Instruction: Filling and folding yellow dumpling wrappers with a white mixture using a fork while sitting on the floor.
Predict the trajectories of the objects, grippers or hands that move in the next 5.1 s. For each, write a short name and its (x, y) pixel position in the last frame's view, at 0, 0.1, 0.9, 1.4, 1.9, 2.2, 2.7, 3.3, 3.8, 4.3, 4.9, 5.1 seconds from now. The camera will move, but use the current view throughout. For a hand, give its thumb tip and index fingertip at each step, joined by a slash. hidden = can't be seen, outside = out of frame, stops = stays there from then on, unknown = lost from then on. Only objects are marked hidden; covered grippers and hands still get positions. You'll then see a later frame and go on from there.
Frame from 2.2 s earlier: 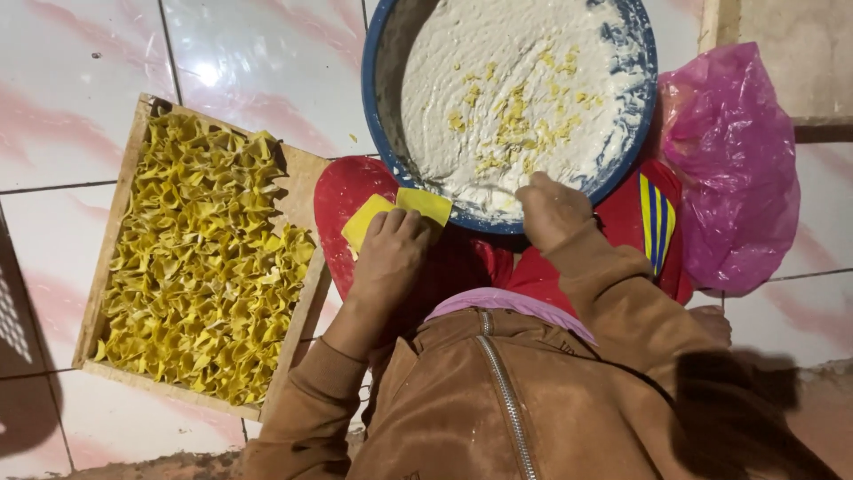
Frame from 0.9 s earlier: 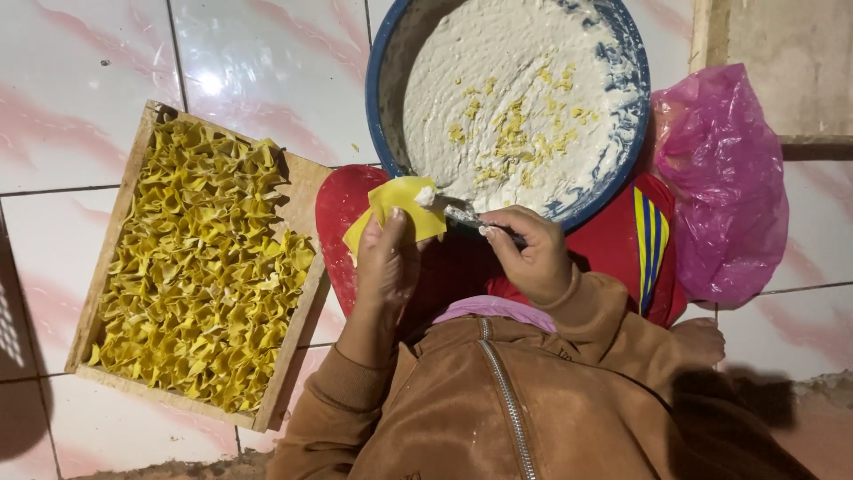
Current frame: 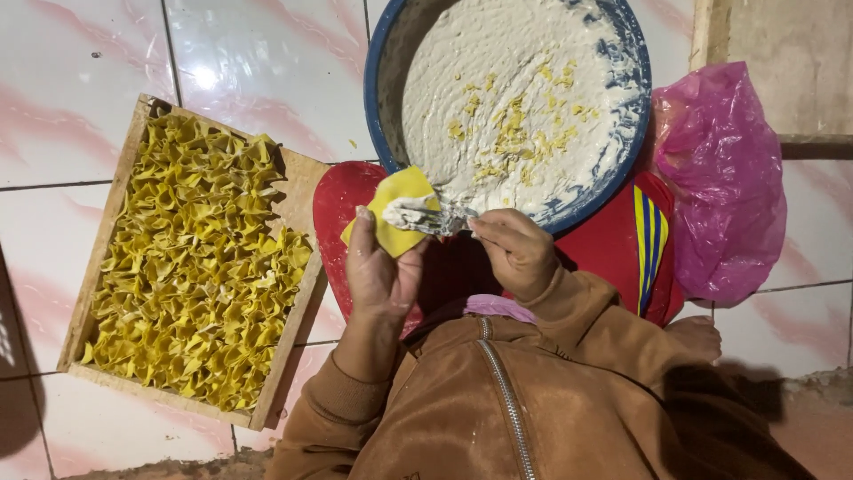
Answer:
metal fork: (450, 221) (466, 221) (530, 211) (502, 223) (487, 220) (461, 285) (454, 263) (464, 258) (466, 273) (489, 209) (482, 237) (444, 232)
yellow dumpling wrapper: (403, 211) (388, 209) (380, 224) (420, 237) (425, 265) (439, 245) (431, 257) (429, 259) (441, 258) (456, 258) (453, 247) (439, 254)
left hand: (366, 213)/(388, 192) (349, 207)/(373, 187) (349, 226)/(371, 217) (398, 218)/(420, 248) (382, 235)/(401, 238) (398, 224)/(414, 246) (422, 235)/(450, 266) (424, 253)/(436, 247) (438, 261)/(438, 242) (444, 267)/(444, 249) (447, 259)/(443, 232) (441, 259)/(434, 238)
right hand: (476, 228)/(469, 225) (493, 227)/(486, 224) (556, 209)/(553, 214) (532, 228)/(522, 224) (521, 218)/(510, 217) (467, 271)/(455, 261) (451, 271)/(433, 239) (450, 248)/(446, 245) (457, 261)/(446, 239) (474, 234)/(469, 237) (456, 241)/(456, 235) (446, 251)/(446, 238)

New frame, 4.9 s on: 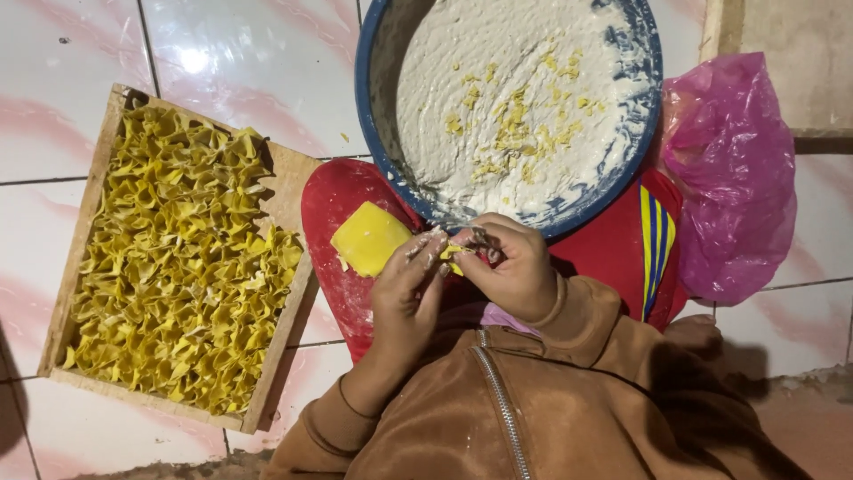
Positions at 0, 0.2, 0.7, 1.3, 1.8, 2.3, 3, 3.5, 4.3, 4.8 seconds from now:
metal fork: (482, 244) (443, 238) (481, 224) (481, 200) (515, 192) (503, 189) (485, 198) (442, 225) (439, 248) (477, 195)
yellow dumpling wrapper: (452, 255) (437, 261) (249, 236) (244, 242) hidden hidden hidden hidden hidden hidden
yellow dumpling wrapper: (369, 239) (369, 239) (369, 239) (369, 239) (373, 227) (376, 231) (363, 226) (403, 228) (410, 246) (420, 260)
left hand: (446, 266)/(442, 239) (439, 266)/(432, 244) (263, 227)/(251, 232) (265, 237)/(250, 235) (390, 252)/(388, 241) (369, 245)/(368, 243) (348, 233)/(337, 216) (380, 233)/(391, 223) (370, 232)/(395, 222) (394, 247)/(407, 252)
right hand: (456, 247)/(455, 242) (445, 259)/(445, 245) (466, 235)/(464, 230) (493, 215)/(481, 203) (542, 199)/(531, 198) (535, 200)/(529, 211) (509, 209)/(499, 198) (472, 233)/(463, 229) (442, 256)/(438, 232) (451, 239)/(454, 214)

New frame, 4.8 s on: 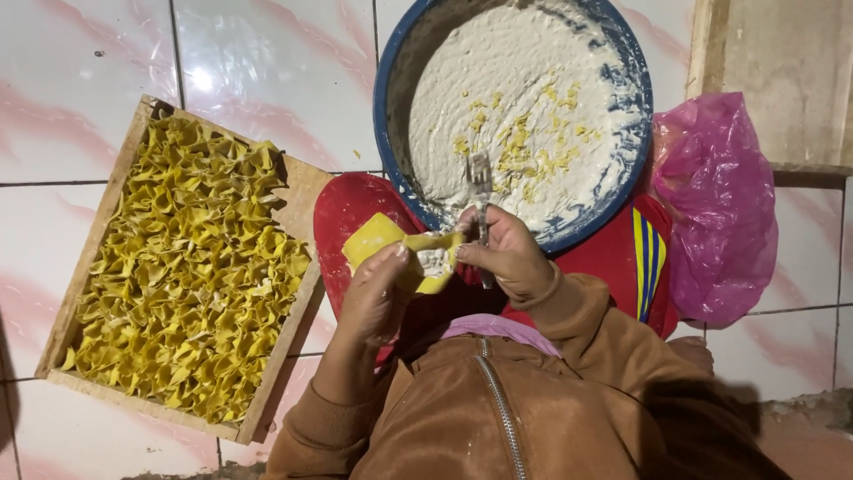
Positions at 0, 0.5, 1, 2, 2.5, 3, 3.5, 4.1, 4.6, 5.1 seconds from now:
metal fork: (481, 207) (456, 268) (450, 277) (485, 228) (480, 233) (454, 238) (450, 245) (453, 232) (475, 227) (488, 208)
yellow dumpling wrapper: (429, 261) (430, 255) (435, 256) (444, 258) (447, 256) (445, 253) (440, 260) (440, 256) (446, 270) (299, 220)
left hand: (402, 252)/(415, 257) (403, 252)/(419, 258) (419, 248)/(444, 241) (427, 262)/(431, 247) (441, 262)/(435, 245) (438, 262)/(437, 244) (431, 258)/(424, 246) (438, 258)/(430, 251) (448, 277)/(449, 261) (304, 224)/(299, 229)
right hand: (456, 247)/(459, 224) (456, 260)/(451, 250) (445, 272)/(443, 254) (475, 249)/(466, 243) (456, 268)/(462, 250) (449, 254)/(450, 245) (451, 247)/(454, 241) (449, 246)/(450, 239) (458, 245)/(455, 229) (474, 227)/(471, 212)

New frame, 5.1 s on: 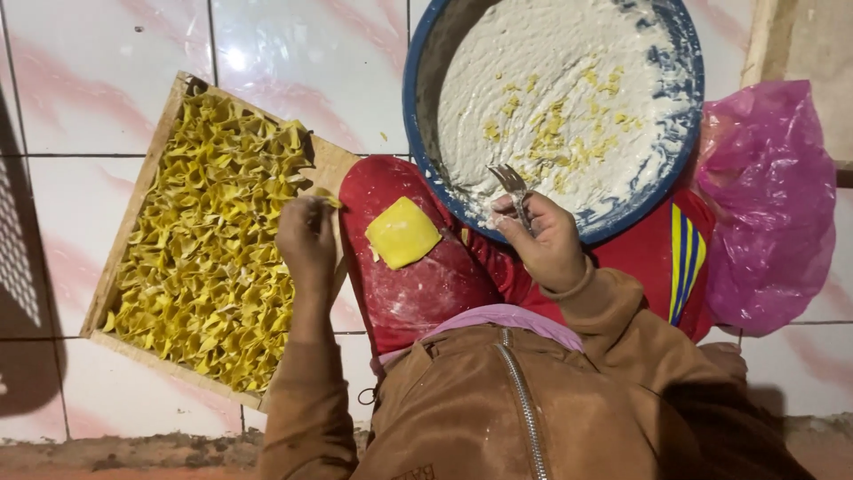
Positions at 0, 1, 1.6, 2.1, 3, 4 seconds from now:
metal fork: (516, 197) (516, 185) (499, 202) (484, 208) (486, 224) (471, 240)
yellow dumpling wrapper: (403, 232) (409, 221) (416, 225) (409, 215) (407, 214) (451, 241)
left hand: (329, 205)/(324, 211) (414, 246)/(409, 243) (401, 237)/(401, 240) (392, 213)/(393, 195) (361, 208)/(390, 196) (434, 244)/(443, 227)
right hand: (500, 217)/(498, 201) (542, 201)/(531, 199) (520, 209)/(514, 213) (507, 221)/(497, 214) (481, 229)/(483, 217) (467, 234)/(466, 234)

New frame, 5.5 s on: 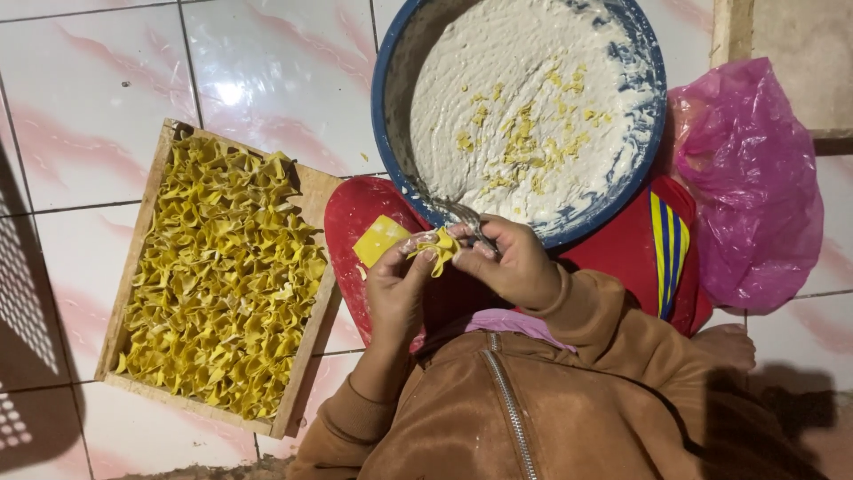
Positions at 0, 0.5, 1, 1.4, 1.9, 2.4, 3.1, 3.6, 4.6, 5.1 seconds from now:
metal fork: (471, 223) (441, 235) (438, 238) (458, 229) (473, 204) (485, 192) (486, 202) (466, 207) (449, 203) (420, 231)
yellow dumpling wrapper: (439, 249) (439, 251) (431, 255) (433, 245) (322, 247) (321, 239) hidden hidden hidden hidden
yellow dumpling wrapper: (380, 241) (380, 241) (380, 241) (380, 241) (380, 241) (380, 241) (389, 238) (370, 242) (358, 229) (394, 230)
left hand: (435, 251)/(429, 238) (437, 257)/(433, 240) (429, 251)/(421, 244) (431, 248)/(419, 240) (327, 248)/(322, 247) (322, 246)/(318, 239) (418, 254)/(413, 253) (360, 251)/(366, 251) (348, 239)/(352, 223) (358, 237)/(374, 220)
right hand: (455, 256)/(456, 241) (448, 241)/(443, 241) (449, 237)/(445, 231) (445, 239)/(445, 228) (461, 222)/(455, 209) (508, 207)/(498, 198) (509, 212)/(504, 213) (487, 218)/(482, 211) (456, 217)/(454, 207) (449, 234)/(435, 227)

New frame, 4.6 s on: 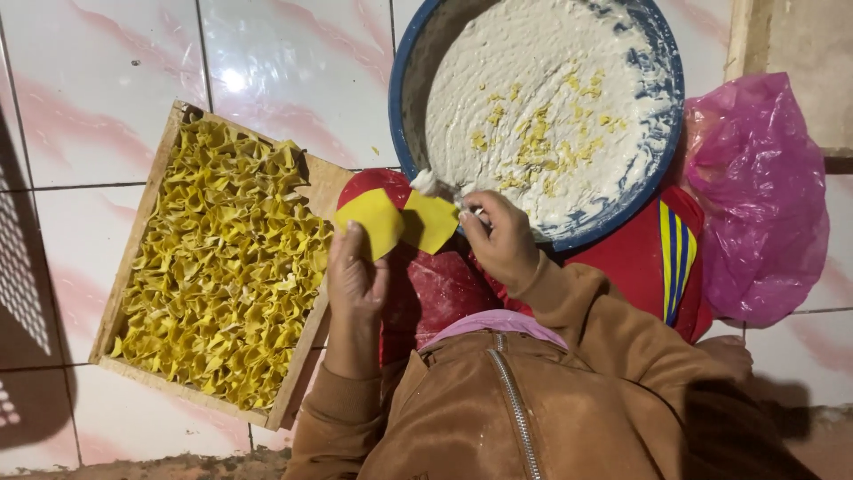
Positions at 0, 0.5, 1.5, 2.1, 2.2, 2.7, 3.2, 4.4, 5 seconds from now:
metal fork: (457, 201) (428, 228) (447, 247) (438, 267) (446, 256) (476, 216) (450, 234) (492, 201) (477, 198)
yellow dumpling wrapper: (369, 223) (404, 226) (438, 252) (439, 247) (439, 253) (456, 251) (443, 243) hidden hidden
left hand: (354, 233)/(359, 218) (364, 232)/(381, 215) (409, 237)/(434, 225) (434, 252)/(436, 235) (433, 255)/(432, 236) (443, 256)/(440, 240) (450, 255)/(443, 237) (341, 229)/(333, 232) (430, 247)/(435, 241)
right hand: (464, 216)/(462, 206) (457, 232)/(443, 225) (444, 242)/(446, 237) (460, 243)/(443, 245) (455, 245)/(446, 238) (480, 235)/(482, 247) (457, 236)/(452, 238) (497, 210)/(491, 201) (498, 201)/(488, 204)

